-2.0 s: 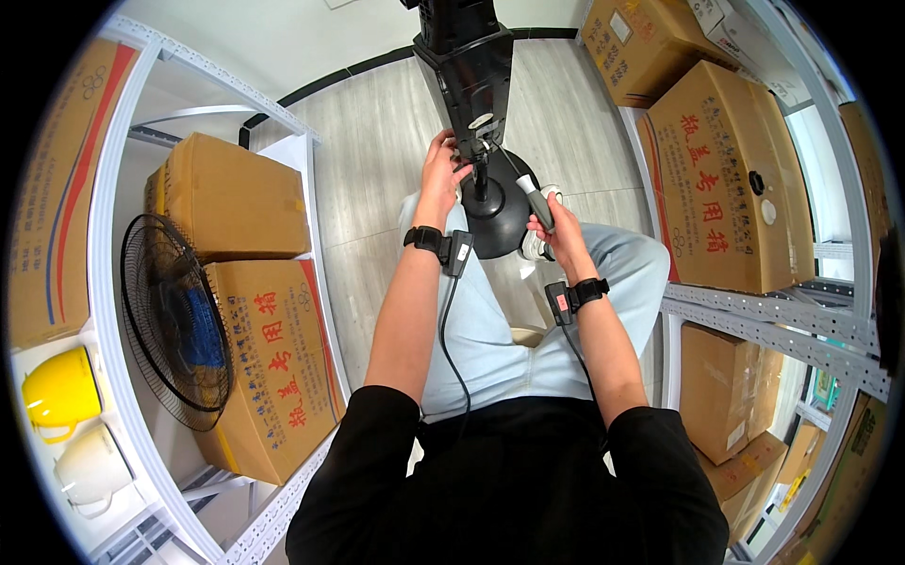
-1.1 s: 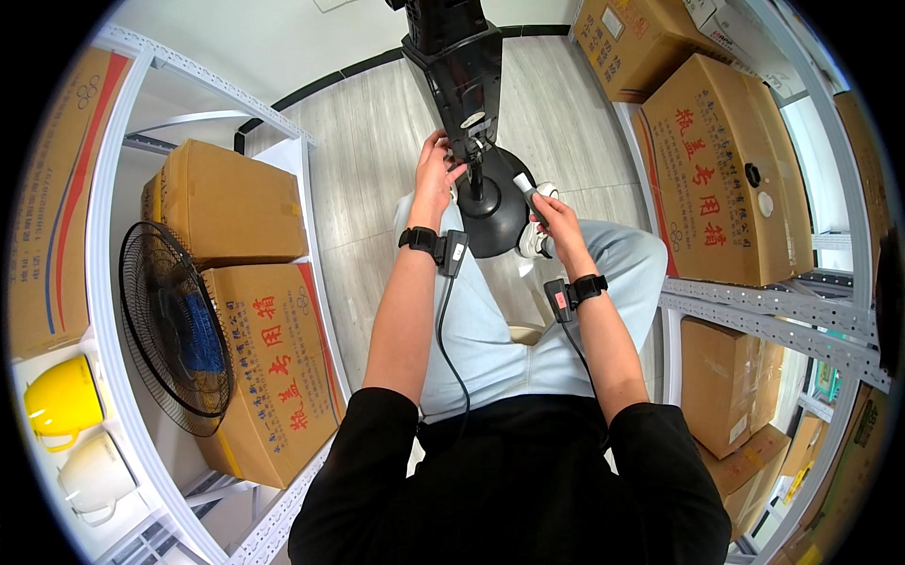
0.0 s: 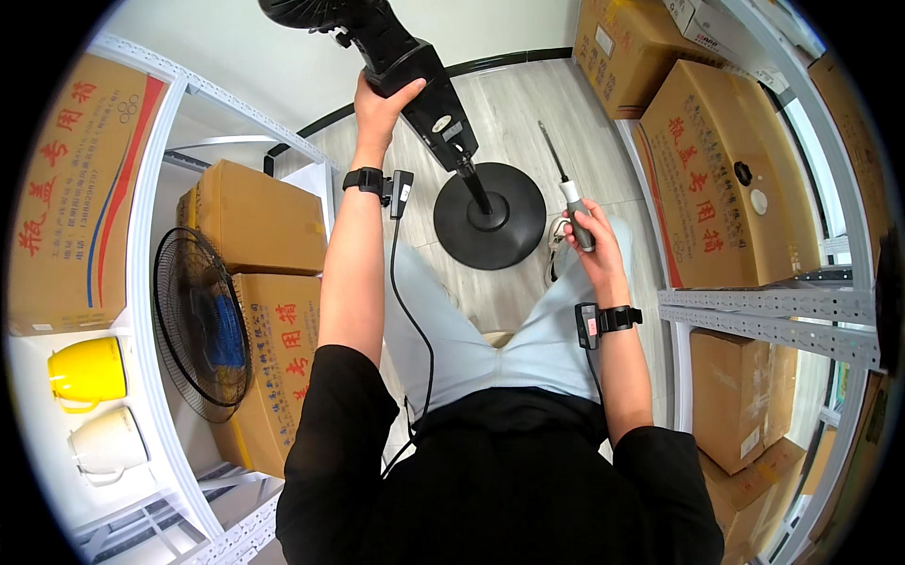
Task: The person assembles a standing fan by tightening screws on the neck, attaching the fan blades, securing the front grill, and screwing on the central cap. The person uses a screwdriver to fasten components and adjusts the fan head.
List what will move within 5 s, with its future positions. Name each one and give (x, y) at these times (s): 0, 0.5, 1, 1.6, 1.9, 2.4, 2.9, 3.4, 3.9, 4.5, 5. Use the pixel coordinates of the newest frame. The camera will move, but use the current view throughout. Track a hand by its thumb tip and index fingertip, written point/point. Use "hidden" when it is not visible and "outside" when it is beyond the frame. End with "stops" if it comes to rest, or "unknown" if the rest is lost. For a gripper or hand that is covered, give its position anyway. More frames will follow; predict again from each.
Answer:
gray-handled screwdriver: (571, 195) (583, 179) (551, 151) (506, 128) (454, 114) (487, 72) (624, 97) (772, 229) (772, 235) (780, 251) (780, 251)
black fan stand with motor: (431, 109) (436, 107) (490, 124) (457, 134) (396, 137) (436, 84) (489, 97) (494, 100) (496, 83) (475, 90) (465, 95)
left hand: (423, 81)/(396, 66) (462, 75)/(402, 75) (517, 116)/(471, 54) (473, 113)/(465, 66) (436, 106)/(408, 64) (471, 52)/(419, 34) (483, 68)/(429, 43) (452, 58)/(400, 19) (456, 16)/outside (487, 16)/outside (454, 14)/outside
right hand: (579, 212)/(577, 202) (578, 196)/(565, 181) (517, 156)/(531, 147) (465, 137)/(494, 141) (428, 127)/(447, 126) (468, 82)/(480, 85) (599, 96)/(602, 99) (756, 231)/(760, 236) (763, 236)/(775, 226) (739, 164)/(755, 139) outside

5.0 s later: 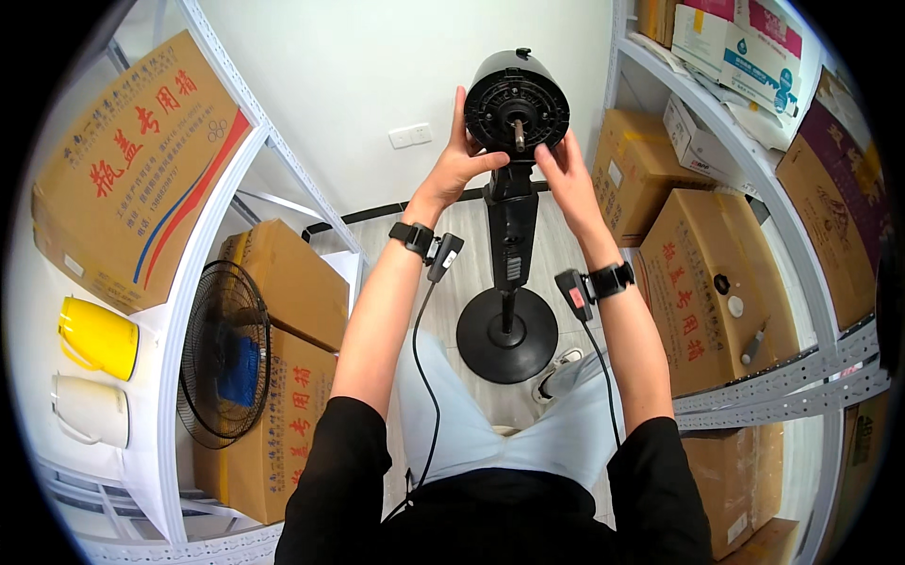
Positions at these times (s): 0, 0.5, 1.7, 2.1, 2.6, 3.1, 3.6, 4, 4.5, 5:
black fan stand with motor: (512, 226) (511, 223) (490, 217) (490, 211) stops
black wire rear grill with open hub: (222, 357) (222, 357) (222, 357) (222, 357) (222, 357) (222, 357) (217, 364) (215, 366) (215, 366) (211, 382)
left hand: (510, 161)/(462, 91) (519, 155)/(449, 105) (496, 212)/(484, 181) (499, 204)/(481, 176) (425, 225)/(407, 199) (276, 388)/(258, 378) (252, 385)/(253, 385) (256, 385)/(250, 385) (247, 385)/(240, 387) (257, 400)/(253, 397)
right hand: (532, 150)/(551, 115) (546, 140)/(539, 119) (486, 229)/(509, 205) (490, 222)/(507, 191) (531, 239)/(557, 219) (477, 292)/(477, 273) (453, 325)/(450, 311) (417, 338)/(412, 328) (249, 365)/(272, 342) (251, 374)/(263, 353)

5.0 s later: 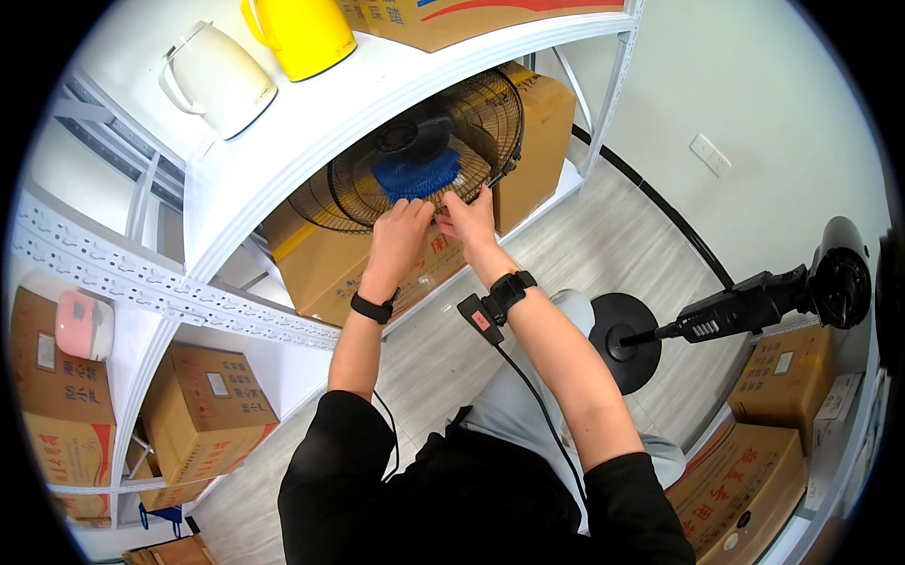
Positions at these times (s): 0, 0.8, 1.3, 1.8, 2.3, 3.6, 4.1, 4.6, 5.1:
black wire rear grill with open hub: (392, 160) (579, 198) (625, 238) (819, 318) (835, 285) (831, 280) (831, 282) (839, 293) (839, 293)
left hand: (426, 222)/(427, 216) (575, 318)/(592, 265) (472, 175)/(484, 165) (689, 170)/(698, 177) (718, 140)/(725, 147) (720, 150)/(724, 158) (714, 152)/(711, 145) (500, 477)/(515, 492) (612, 421)/(617, 435)
right hand: (446, 195)/(469, 186) (659, 322)/(668, 282) (734, 415)/(769, 369) (829, 476)/(838, 446) (852, 444)/(858, 415) (851, 424)/(852, 404) (839, 437)/(848, 430) outside outside

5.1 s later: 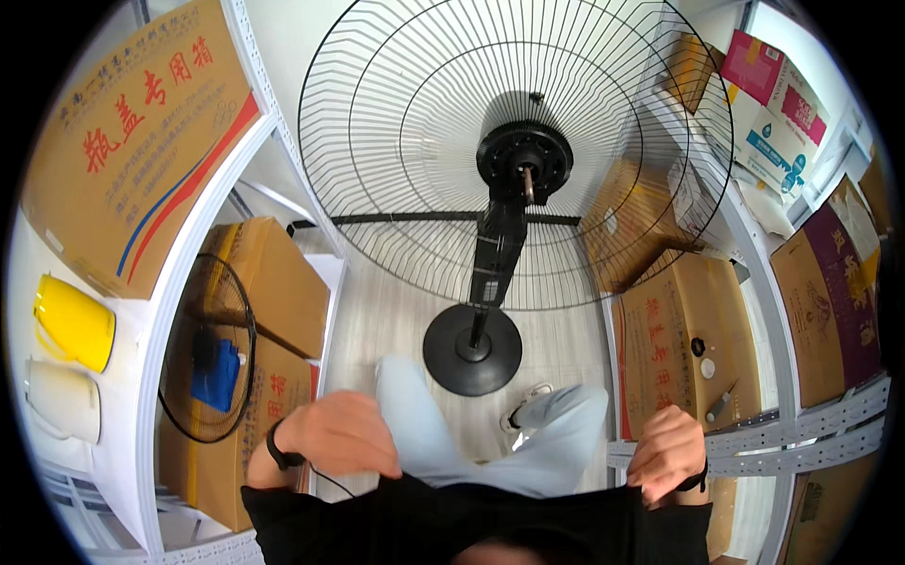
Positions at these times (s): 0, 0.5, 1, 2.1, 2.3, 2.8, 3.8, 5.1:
black plastic locking nut: (697, 346) (697, 346) (697, 346) (707, 354) (702, 341) (586, 258) (523, 173) (531, 169)
left hand: (380, 470)/(400, 472) (454, 450)/(462, 451) (430, 483)/(435, 483) (370, 299)/(370, 290) (372, 293)/(372, 283) (457, 234)/(459, 218) (512, 180)/(510, 155) (509, 162)/(520, 146)
right hand: (638, 487)/(634, 482) (529, 458)/(521, 453) (511, 506)/(517, 499) (687, 342)/(695, 333) (696, 345)/(703, 341) (573, 266)/(599, 230) (532, 190)/(536, 151) (525, 191)/(551, 165)

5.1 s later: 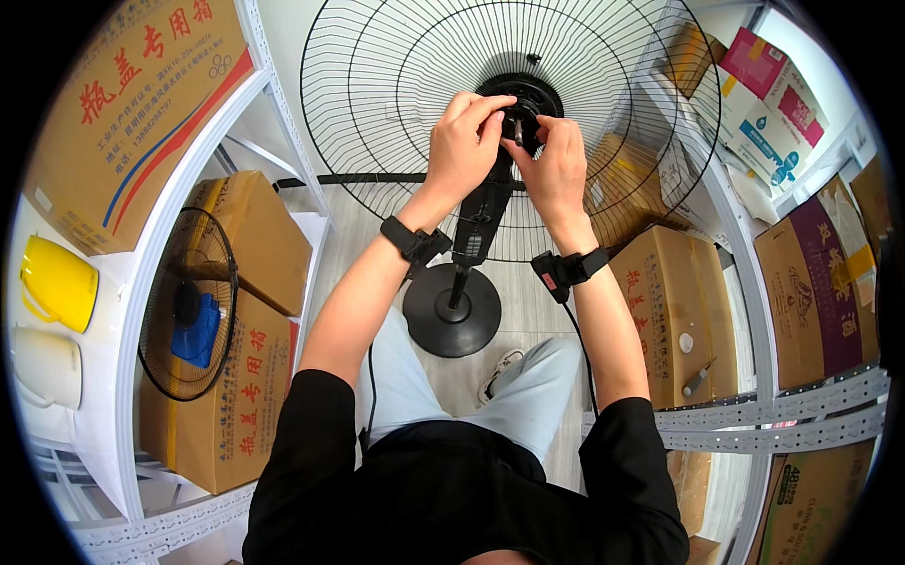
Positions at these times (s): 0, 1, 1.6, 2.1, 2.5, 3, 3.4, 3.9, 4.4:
left hand: (498, 115)/(510, 100) (499, 115)/(513, 100) (496, 112)/(499, 102) (481, 111)/(495, 99) (481, 125)/(490, 111) (481, 126)/(508, 104) (309, 132)/(278, 119) (317, 132)/(285, 118) (304, 128)/(292, 102)
right hand: (512, 144)/(539, 121) (519, 147)/(543, 111) (529, 152)/(541, 128) (529, 154)/(537, 115) (520, 175)/(518, 146) (522, 182)/(537, 134) (715, 137)/(730, 128) (549, 291)/(553, 298) (521, 158)/(540, 115)

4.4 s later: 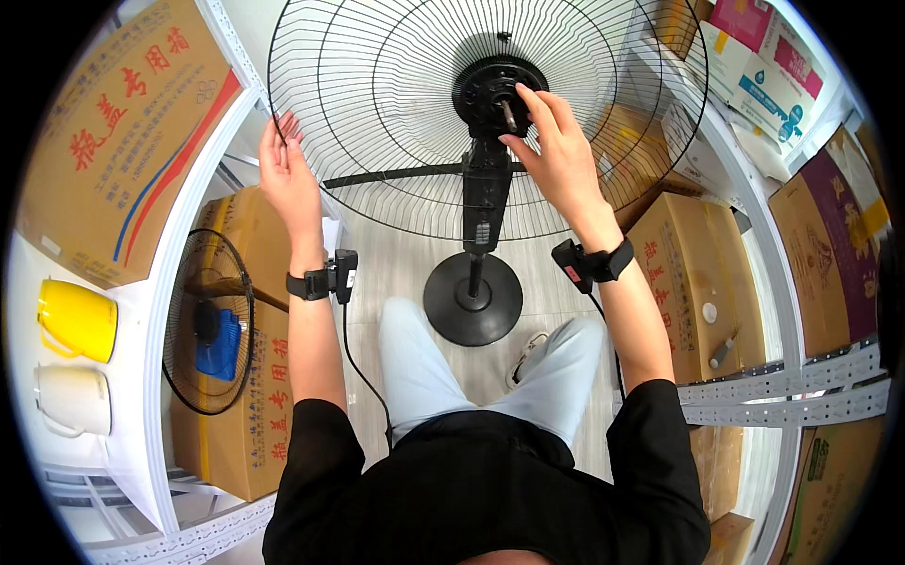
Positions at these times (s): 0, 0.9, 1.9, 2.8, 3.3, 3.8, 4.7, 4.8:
black wire rear grill with open hub: (501, 102) (506, 99) (496, 102) (503, 111) (495, 111) (506, 113) (506, 114) (481, 111)
left hand: (292, 139)/(276, 117) (307, 143)/(283, 122) (317, 151)/(299, 134) (307, 143)/(305, 127) (310, 145)/(298, 129) (305, 133)/(312, 117) (323, 138)/(332, 129) (313, 148)/(321, 137)
right hand: (514, 139)/(525, 92) (514, 123)/(530, 99) (644, 165)/(662, 158) (643, 178)/(632, 189) (649, 170)/(643, 177) (636, 181)/(622, 191) (643, 191)/(630, 195) (638, 193)/(628, 192)

